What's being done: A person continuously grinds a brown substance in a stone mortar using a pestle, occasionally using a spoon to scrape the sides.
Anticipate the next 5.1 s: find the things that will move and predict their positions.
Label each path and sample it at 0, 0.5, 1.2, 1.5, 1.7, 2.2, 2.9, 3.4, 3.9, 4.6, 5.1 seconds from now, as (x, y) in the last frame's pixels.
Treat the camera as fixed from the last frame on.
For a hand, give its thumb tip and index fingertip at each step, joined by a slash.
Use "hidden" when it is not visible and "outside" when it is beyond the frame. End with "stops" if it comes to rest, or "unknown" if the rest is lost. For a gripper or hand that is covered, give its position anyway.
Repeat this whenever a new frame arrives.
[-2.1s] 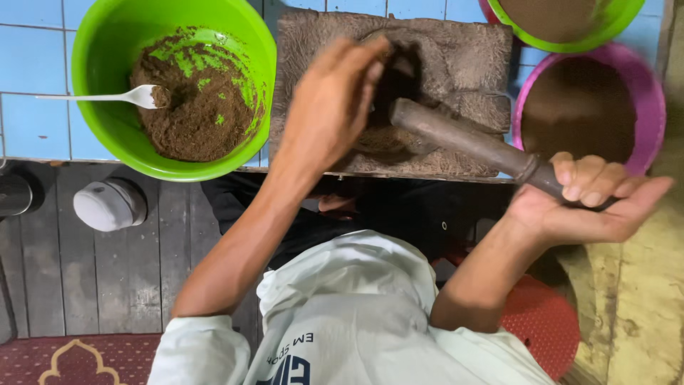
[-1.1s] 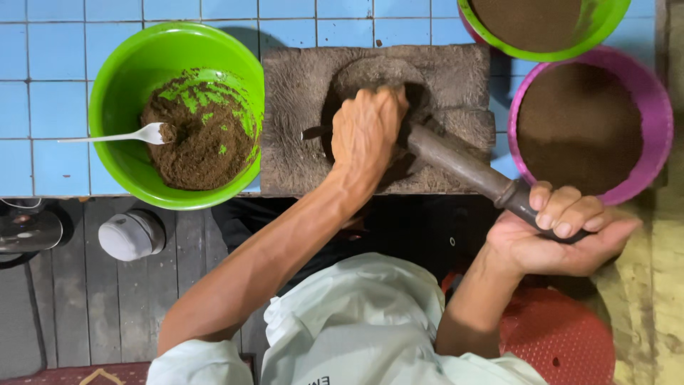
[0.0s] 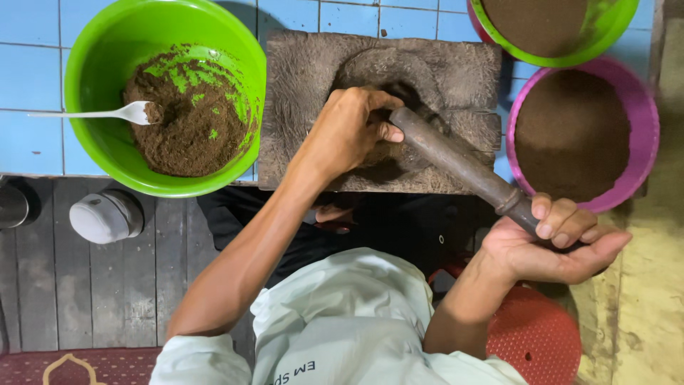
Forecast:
long dark pestle: (483, 182) (477, 178) (477, 171) (477, 171) (481, 174) (485, 169) (493, 170) (497, 169) (498, 172) stops
left hand: (401, 141)/(404, 107) (393, 138)/(390, 121) (369, 119)/(378, 125) (378, 113)/(363, 130) (386, 137)/(398, 66) (392, 140)/(392, 105) (347, 134)/(379, 86) (401, 155)/(398, 144) (395, 150)/(413, 114) (390, 130)/(402, 130) (409, 143)/(420, 116)
right hand: (621, 243)/(570, 250) (619, 239)/(573, 244) (610, 232)/(560, 238) (611, 231)/(568, 234) (613, 229)/(568, 234) (621, 193)/(587, 208) (632, 178)/(597, 202) (633, 180)/(596, 202) (625, 180)/(592, 207) (629, 182)/(594, 209) (633, 189)/(597, 212)

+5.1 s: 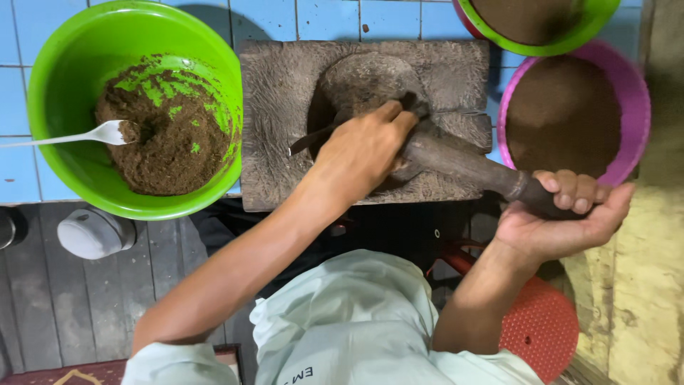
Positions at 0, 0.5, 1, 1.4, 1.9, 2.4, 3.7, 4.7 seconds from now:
long dark pestle: (494, 176) (492, 176) (488, 175) (483, 174) (483, 176) (513, 204) (497, 199) (501, 210)
small metal spoon: (316, 136) (316, 136) (318, 132) (320, 130) (321, 127) hidden (333, 164) hidden
left hand: (396, 152)/(406, 123) (392, 161)/(430, 120) (362, 118)/(370, 115) (342, 110)/(353, 94) (307, 136)/(293, 145) (365, 128)/(360, 121) (305, 154)/(319, 150) (364, 132)/(373, 126)
right hand: (629, 191)/(592, 215) (627, 192)/(590, 214) (627, 195)/(589, 216) (622, 195)/(582, 215) (622, 200)/(582, 222) (672, 284)/(616, 276) (644, 292)/(606, 278) (649, 295)/(583, 288)

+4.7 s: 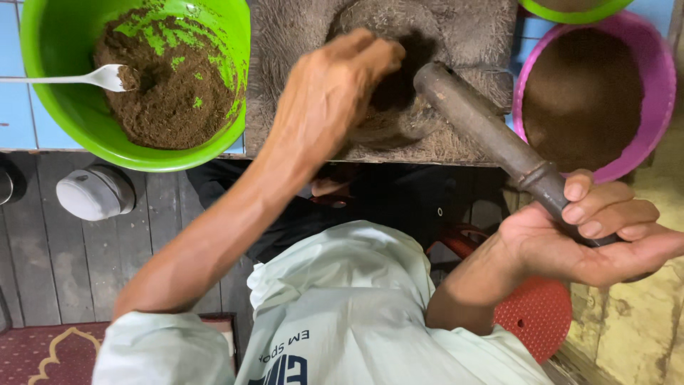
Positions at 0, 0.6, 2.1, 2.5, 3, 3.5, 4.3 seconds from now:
long dark pestle: (522, 163) (520, 159) (519, 159) (517, 158) (520, 156) (521, 155) (504, 143)
small metal spoon: hidden hidden (368, 84) (373, 74) (381, 60) hidden hidden
left hand: (383, 67)/(392, 63) (367, 59)/(383, 64) (365, 85)/(370, 92) (374, 33)/(367, 50) (378, 61)/(384, 69) (349, 56)/(369, 33) (359, 72)/(356, 78)
right hand: (678, 248)/(603, 244) outside/(600, 245) (664, 246)/(612, 234) (667, 245)/(595, 241) (671, 243)/(612, 235) (679, 245)/(607, 237) (660, 232)/(595, 222)

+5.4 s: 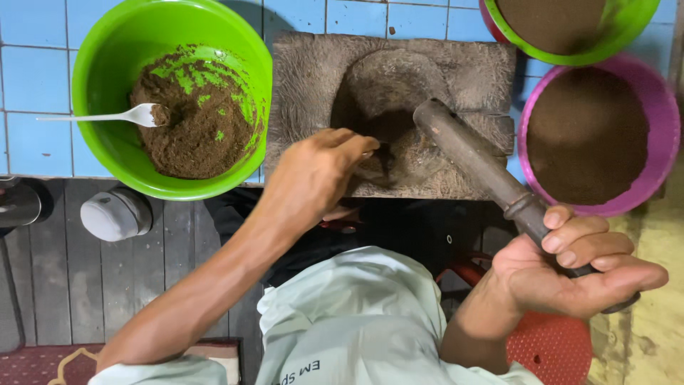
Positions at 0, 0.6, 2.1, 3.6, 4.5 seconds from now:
long dark pestle: (509, 194) (503, 194) (502, 192) (498, 182) (420, 146)
small metal spoon: hidden (365, 156) (374, 111) (347, 116) (330, 106)
left hand: (346, 170)/(372, 144) (342, 160)/(366, 149) (366, 112)/(373, 114) (341, 124)/(350, 109) (326, 110)/(339, 90)
right hand: (655, 287)/(591, 269) (641, 285)/(586, 271) (641, 282)/(588, 267) (654, 249)/(586, 239) (491, 117)/(469, 148)

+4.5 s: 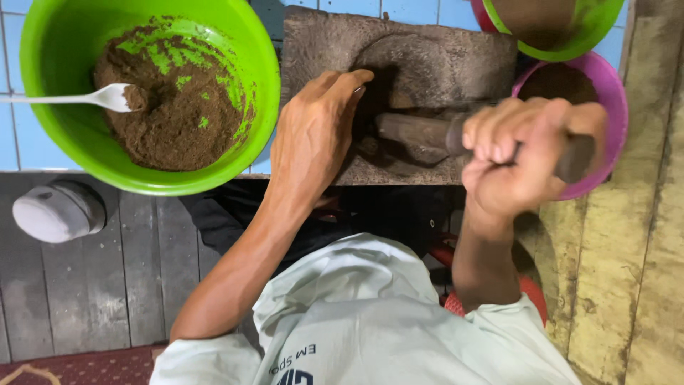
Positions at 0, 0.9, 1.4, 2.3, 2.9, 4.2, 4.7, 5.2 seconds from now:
long dark pestle: (470, 135) (536, 198) (529, 196) (529, 199) (530, 199) (530, 197) (531, 199) (530, 174)
small metal spoon: (358, 91) (394, 121) (412, 136) (416, 97) (417, 111) (391, 128) (390, 102) (375, 88)
left hand: (354, 96)/(369, 74) (402, 126)/(434, 110) (393, 144)/(420, 127) (388, 98)/(425, 77) (392, 97)/(424, 93) (385, 124)/(409, 125) (375, 106)/(400, 93) (368, 90)/(391, 74)
right hand: (552, 108)/(521, 138) (671, 282)/(620, 269) (649, 284)/(611, 269) (646, 287)/(601, 269) (649, 292)/(602, 269) (652, 284)/(601, 271) (656, 287)/(603, 270) (663, 215)/(594, 199)

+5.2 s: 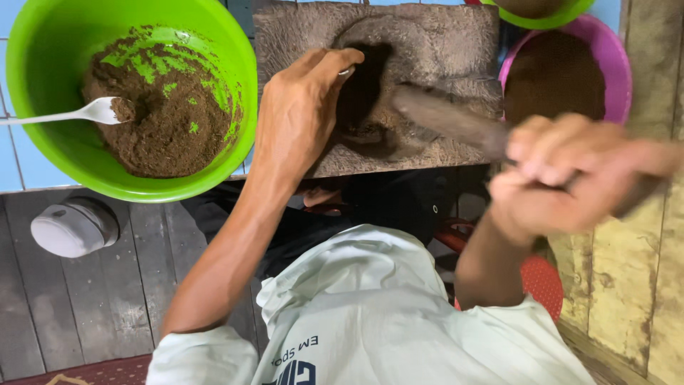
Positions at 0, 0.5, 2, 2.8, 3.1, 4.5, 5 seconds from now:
long dark pestle: (508, 144) (450, 116) (520, 155) (506, 178) (502, 179) (511, 173) (507, 167)
small metal spoon: (345, 73) (341, 69) hidden (387, 119) (362, 116) hidden (378, 92)
left hand: (338, 75)/(360, 56) (341, 68)/(360, 55) (383, 100)/(393, 100) (374, 125)/(392, 108) (350, 113)/(368, 102) (368, 132)/(389, 115) (367, 90)/(390, 79)
right hand: (645, 174)/(574, 165) (477, 80)/(482, 94) (667, 196)/(594, 197) (635, 250)/(592, 237) (628, 249)/(587, 235) (639, 245)/(597, 239) (633, 235)/(592, 232)

